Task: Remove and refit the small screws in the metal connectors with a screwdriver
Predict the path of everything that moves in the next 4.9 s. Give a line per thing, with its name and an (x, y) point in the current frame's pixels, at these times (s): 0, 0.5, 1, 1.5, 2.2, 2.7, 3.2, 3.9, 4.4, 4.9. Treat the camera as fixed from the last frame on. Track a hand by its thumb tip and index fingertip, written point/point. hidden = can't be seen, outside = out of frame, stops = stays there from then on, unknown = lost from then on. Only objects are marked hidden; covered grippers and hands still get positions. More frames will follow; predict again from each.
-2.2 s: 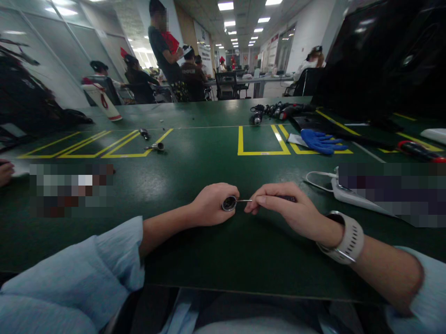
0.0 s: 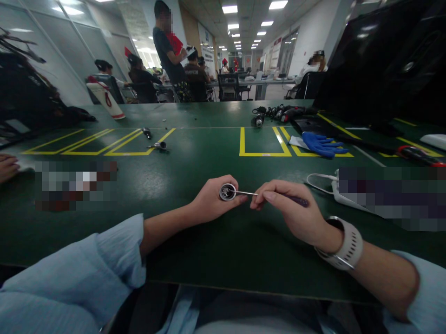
purple-handled screwdriver: (272, 196) (265, 193) (250, 185) (266, 131) (256, 138) (254, 189) (253, 194) (261, 181) (270, 183) (262, 195)
round metal connector: (227, 192) (233, 190) (237, 182) (263, 131) (262, 137) (260, 143) stops
round metal connector: (161, 146) (161, 146) (161, 146) (161, 146) (161, 144) (212, 181) (230, 190) stops
left hand: (245, 199)/(236, 196) (246, 200)/(241, 184) (236, 192)/(246, 165) (166, 144)/(160, 135) (164, 149)/(162, 143) (214, 186)/(217, 174) (234, 204)/(242, 197) (228, 202)/(236, 196) (231, 199)/(236, 184) (231, 202)/(236, 186)
right hand: (262, 196)/(255, 205) (250, 207)/(250, 195) (245, 192)/(237, 187) (263, 125)/(266, 120) (247, 139)/(251, 134) (243, 198)/(241, 188) (246, 207)/(240, 191) (251, 182)/(246, 174) (256, 181)/(261, 198) (246, 198)/(256, 213)

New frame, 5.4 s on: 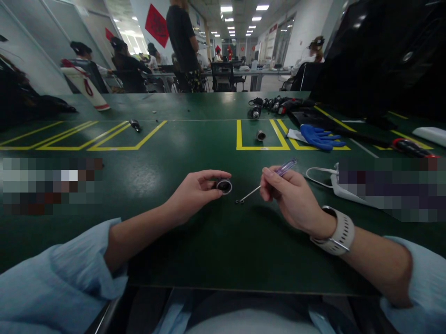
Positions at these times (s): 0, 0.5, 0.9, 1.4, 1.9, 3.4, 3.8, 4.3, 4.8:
purple-handled screwdriver: (271, 179) (260, 205) (254, 218) (254, 219) (252, 220) (251, 225) (252, 225) (248, 227) (258, 204)
right hand: (264, 170)/(263, 187) (244, 207)/(239, 208) (238, 217)/(233, 219) (238, 217)/(233, 219) (241, 218)/(231, 214) (242, 221)/(233, 225) (242, 222)/(233, 227) (241, 224)/(235, 228) (242, 205)/(233, 206)

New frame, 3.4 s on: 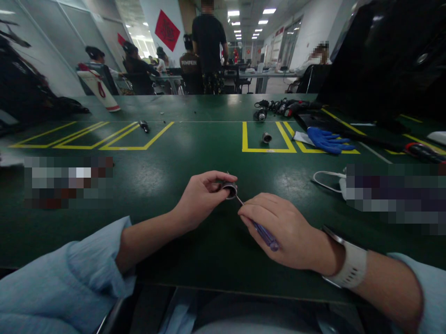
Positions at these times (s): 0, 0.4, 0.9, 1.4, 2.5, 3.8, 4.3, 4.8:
purple-handled screwdriver: (259, 227) (260, 228) (256, 229) (266, 206) (259, 227) (277, 186) (271, 197) (275, 183)
right hand: (250, 223)/(240, 226) (250, 224)/(241, 228) (248, 225)/(242, 229) (250, 206)/(241, 207) (247, 223)/(238, 225) (263, 187)/(263, 200) (257, 200)/(259, 212) (269, 178)/(270, 188)

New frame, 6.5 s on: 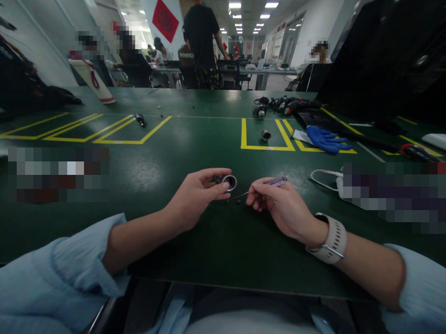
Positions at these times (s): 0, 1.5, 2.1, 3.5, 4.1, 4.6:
purple-handled screwdriver: (265, 186) (269, 218) (263, 226) (261, 185) (272, 197) (267, 212)
right hand: (252, 183)/(251, 192) (252, 215)/(243, 218) (248, 219)/(239, 223) (260, 179)/(263, 187) (257, 196)/(247, 202) (250, 211)/(243, 215)

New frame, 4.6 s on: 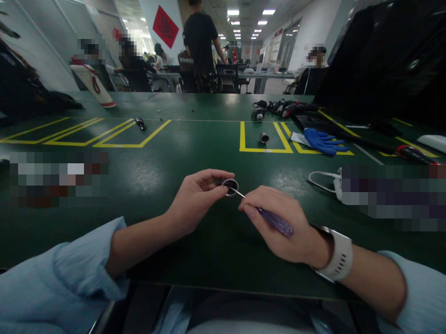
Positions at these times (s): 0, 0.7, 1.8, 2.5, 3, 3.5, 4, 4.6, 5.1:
purple-handled screwdriver: (265, 214) (261, 223) (272, 176) (272, 178) (271, 179) (268, 181) (267, 183) (267, 181) (287, 180)
round metal connector: (230, 186) (227, 190) (232, 158) (236, 142) (167, 126) (158, 135) (160, 137) (169, 137) (241, 182)
left hand: (233, 188)/(235, 176) (229, 188)/(236, 183) (242, 168)/(238, 157) (239, 149)/(243, 139) (176, 131)/(173, 123) (166, 138)/(161, 131) (172, 149)/(172, 148) (180, 141)/(173, 140) (260, 194)/(246, 186)
right hand: (248, 213)/(241, 218) (246, 219)/(238, 224) (269, 171)/(268, 173) (267, 171)/(265, 177) (265, 176)/(264, 181) (265, 176)/(262, 182) (263, 178)/(262, 185) (263, 176)/(262, 182) (285, 158)/(282, 183)

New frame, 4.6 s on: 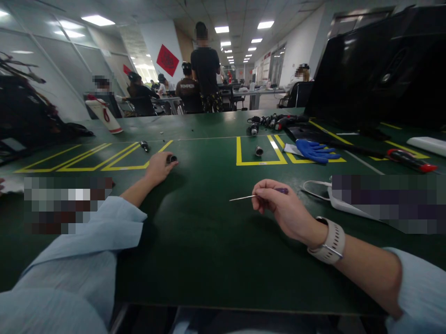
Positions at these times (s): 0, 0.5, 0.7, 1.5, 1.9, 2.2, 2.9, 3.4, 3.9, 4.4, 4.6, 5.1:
purple-handled screwdriver: (260, 195) (275, 194) (276, 205) (274, 207) (274, 202) (274, 209) (275, 213) (273, 201) (273, 201) (274, 207) stops
round metal connector: (171, 159) (237, 198) (237, 203) (235, 202) (237, 205) (236, 205) (236, 206) (235, 204) (236, 205) (235, 203) (233, 203) (232, 201)
left hand: (182, 161)/(176, 161) (256, 208)/(242, 201) (254, 208)/(244, 207) (248, 203)/(242, 206) (243, 206)/(243, 207) (244, 207)/(242, 209) (244, 207)/(243, 210) (244, 206)/(242, 208) (243, 207)/(243, 209) (245, 205)/(241, 207) stops
right hand: (256, 190)/(255, 196) (271, 175)/(271, 197) (264, 191)/(269, 216) (260, 195)/(263, 217) (262, 188)/(265, 213) (258, 196)/(261, 219) (256, 201)/(262, 225) (264, 185)/(265, 206) (262, 185)/(266, 207) (260, 193)/(262, 217) (262, 189)/(261, 212) (261, 191)/(258, 210)

